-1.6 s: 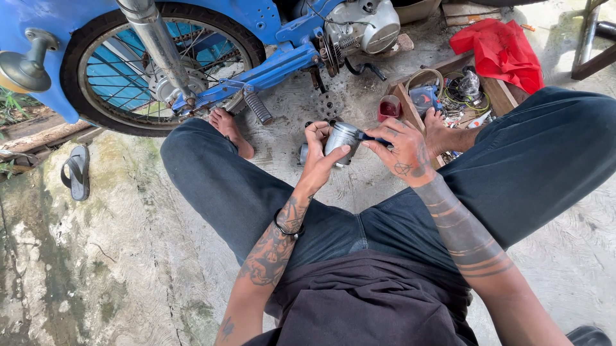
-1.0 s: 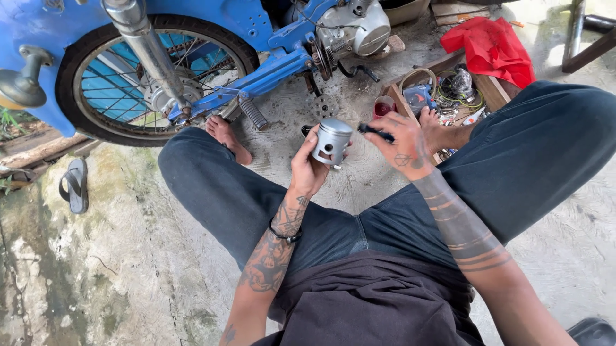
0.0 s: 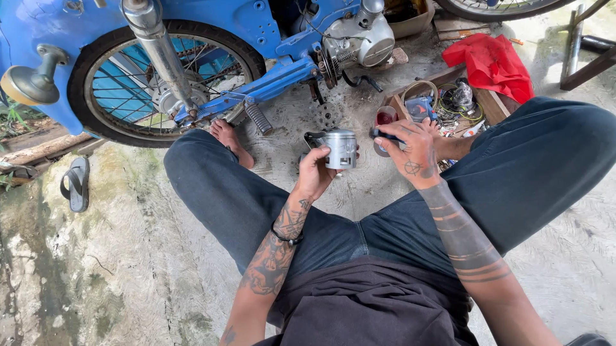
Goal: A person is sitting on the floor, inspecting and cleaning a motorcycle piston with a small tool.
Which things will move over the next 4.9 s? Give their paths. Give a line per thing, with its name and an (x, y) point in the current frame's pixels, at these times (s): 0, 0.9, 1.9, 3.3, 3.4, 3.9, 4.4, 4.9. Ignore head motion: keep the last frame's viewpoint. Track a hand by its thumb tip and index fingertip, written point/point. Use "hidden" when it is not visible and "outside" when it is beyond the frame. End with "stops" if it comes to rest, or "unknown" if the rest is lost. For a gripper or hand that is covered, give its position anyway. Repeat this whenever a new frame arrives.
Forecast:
small blue-handled brush: (398, 140) (393, 148) (377, 158) (386, 152) (385, 150) (385, 157) stops
left hand: (330, 148)/(342, 138) (352, 163)/(347, 143) (354, 164)/(336, 136) (331, 150)/(348, 143) (331, 148)/(345, 142) (350, 158)/(338, 141) (362, 168)/(331, 137) (357, 164)/(335, 138)
right hand: (376, 137)/(377, 128) (366, 151)/(365, 143) (359, 152)/(360, 145) (366, 149)/(366, 146) (365, 148)/(367, 143) (364, 151)/(366, 146) stops

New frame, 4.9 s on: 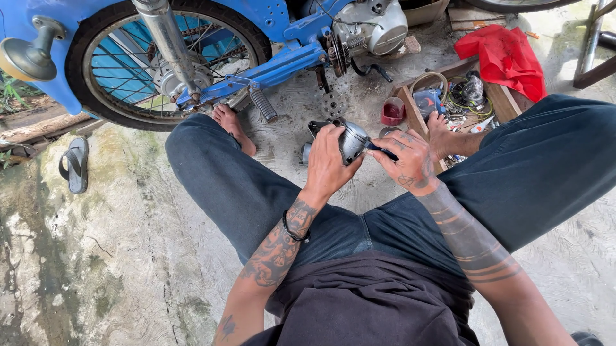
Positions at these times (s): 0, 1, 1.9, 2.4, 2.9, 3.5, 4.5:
silver motorcycle piston: (351, 142) (351, 149) (343, 137) (343, 143) (341, 148) (339, 142) (331, 139)
small blue-handled brush: (391, 155) (392, 151) (405, 139) (399, 138) (394, 143) (396, 141) (388, 142)
left hand: (363, 156)/(343, 129) (341, 148)/(341, 147) (355, 149)/(338, 116) (355, 156)/(340, 123) (346, 143)/(340, 125) (355, 141)/(337, 123) (345, 133)/(326, 125)
right hand: (370, 148)/(371, 141) (373, 145)/(371, 135) (385, 135)/(387, 125) (374, 141)/(373, 131) (367, 146)/(363, 139) (366, 144)/(366, 136) (357, 147)/(355, 139)

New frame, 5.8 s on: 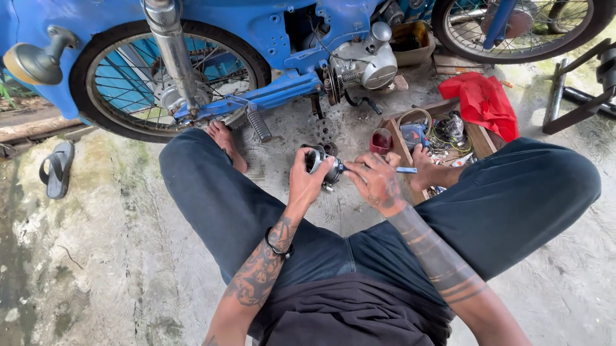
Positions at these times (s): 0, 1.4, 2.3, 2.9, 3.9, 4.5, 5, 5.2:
silver motorcycle piston: (322, 165) (329, 167) (326, 168) (324, 164) (332, 157) (333, 164) stops
small blue-handled brush: (375, 168) (370, 173) (373, 182) (373, 175) (372, 174) (389, 191) stops
left hand: (332, 158)/(317, 153) (337, 158)/(322, 157) (339, 157)/(322, 159) (334, 157)/(322, 151) (321, 150)/(330, 145) (320, 152)/(335, 147) (313, 151)/(335, 148) (313, 150)/(334, 147)
right hand: (345, 169)/(343, 164) (350, 169)/(352, 160) (349, 176)/(345, 168) (346, 167)/(343, 160) (353, 168)/(354, 160) (383, 165)/(377, 163) (378, 169)/(372, 166) (387, 155)/(370, 153)

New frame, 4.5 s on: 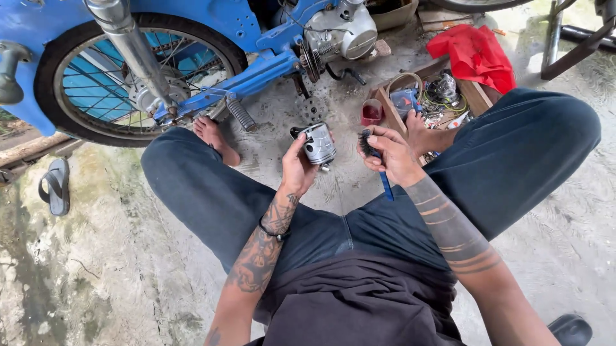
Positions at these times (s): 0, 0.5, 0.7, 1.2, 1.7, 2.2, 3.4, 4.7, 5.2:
silver motorcycle piston: (319, 143) (315, 143) (315, 143) (318, 145) (323, 155) (324, 159) (323, 158) (326, 153) (325, 151)
small blue-handled brush: (377, 164) (374, 168) (375, 165) (379, 158) (381, 131) (388, 116) (361, 150) (354, 136) (358, 134)
left hand: (303, 133)/(319, 126) (295, 133)/(319, 126) (295, 132)/(318, 126) (300, 135)/(320, 130) (337, 174)/(322, 135) (341, 174)/(317, 142) (340, 170)/(322, 140) (339, 166)/(333, 139) (341, 160)/(327, 130)
right hand: (368, 138)/(362, 137) (363, 143)/(358, 140) (371, 127)/(354, 128) (374, 117)/(360, 129) (356, 130)/(359, 127) (407, 73)/(383, 78) (376, 143)/(372, 137) (355, 131)/(359, 133) (359, 137)/(366, 133)

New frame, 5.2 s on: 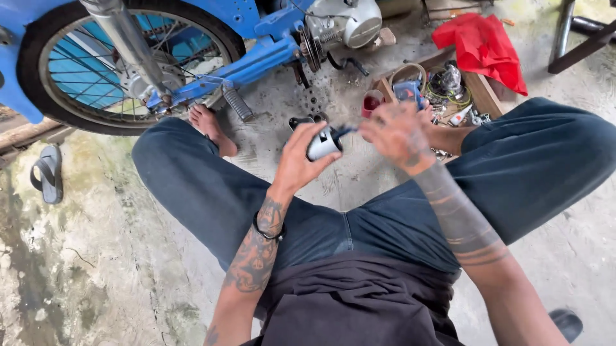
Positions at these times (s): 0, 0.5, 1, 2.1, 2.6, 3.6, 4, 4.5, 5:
silver motorcycle piston: (323, 144) (312, 143) (318, 152) (300, 144) (309, 138) (317, 139) (324, 143) (319, 146) (319, 145)
small blue-handled brush: (358, 127) (391, 108) (355, 133) (393, 109) (398, 103) (385, 97) (369, 127) stops
left hand: (340, 155)/(326, 122) (327, 156)/(310, 124) (308, 143)/(313, 135) (281, 129)/(301, 129) (292, 126)/(307, 126) (301, 126)/(320, 132) (305, 126)/(332, 139) (300, 125)/(324, 141) (305, 128)/(315, 138)
right hand: (358, 130)/(366, 126) (370, 113)/(380, 113) (350, 128)/(355, 128) (390, 106)/(395, 104) (375, 105)/(382, 101) (359, 105)/(366, 106) (340, 131)/(347, 128) (339, 137)/(343, 138) (340, 140)/(342, 136)

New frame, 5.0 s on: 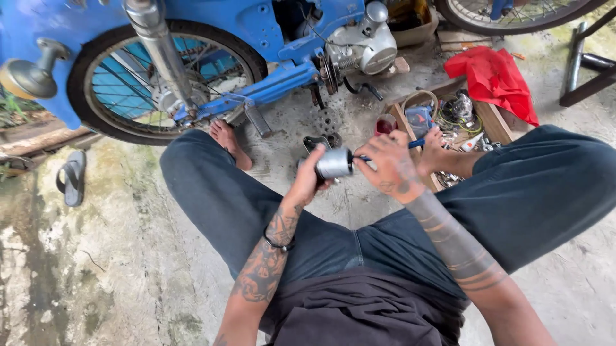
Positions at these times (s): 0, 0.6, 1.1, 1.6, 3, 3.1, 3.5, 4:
silver motorcycle piston: (334, 163) (333, 155) (323, 150) (331, 158) (312, 169) (291, 166) (296, 163) (300, 151)
small blue-handled brush: (383, 153) (407, 134) (430, 123) (399, 142) (344, 189) (340, 195) (347, 191) (351, 173)
left hand: (322, 146)/(330, 156) (327, 152)/(332, 139) (312, 146)/(317, 132) (312, 156)/(322, 139) (300, 161)/(321, 148) (275, 154)/(300, 143) (280, 154)/(302, 140) (279, 146)/(288, 123)
right hand: (355, 160)/(357, 156) (378, 137)/(383, 132) (439, 103)/(432, 104) (390, 141)/(375, 138) (339, 192)/(327, 179) (348, 201)/(333, 193) (359, 196)/(346, 187) (366, 184)/(353, 171)

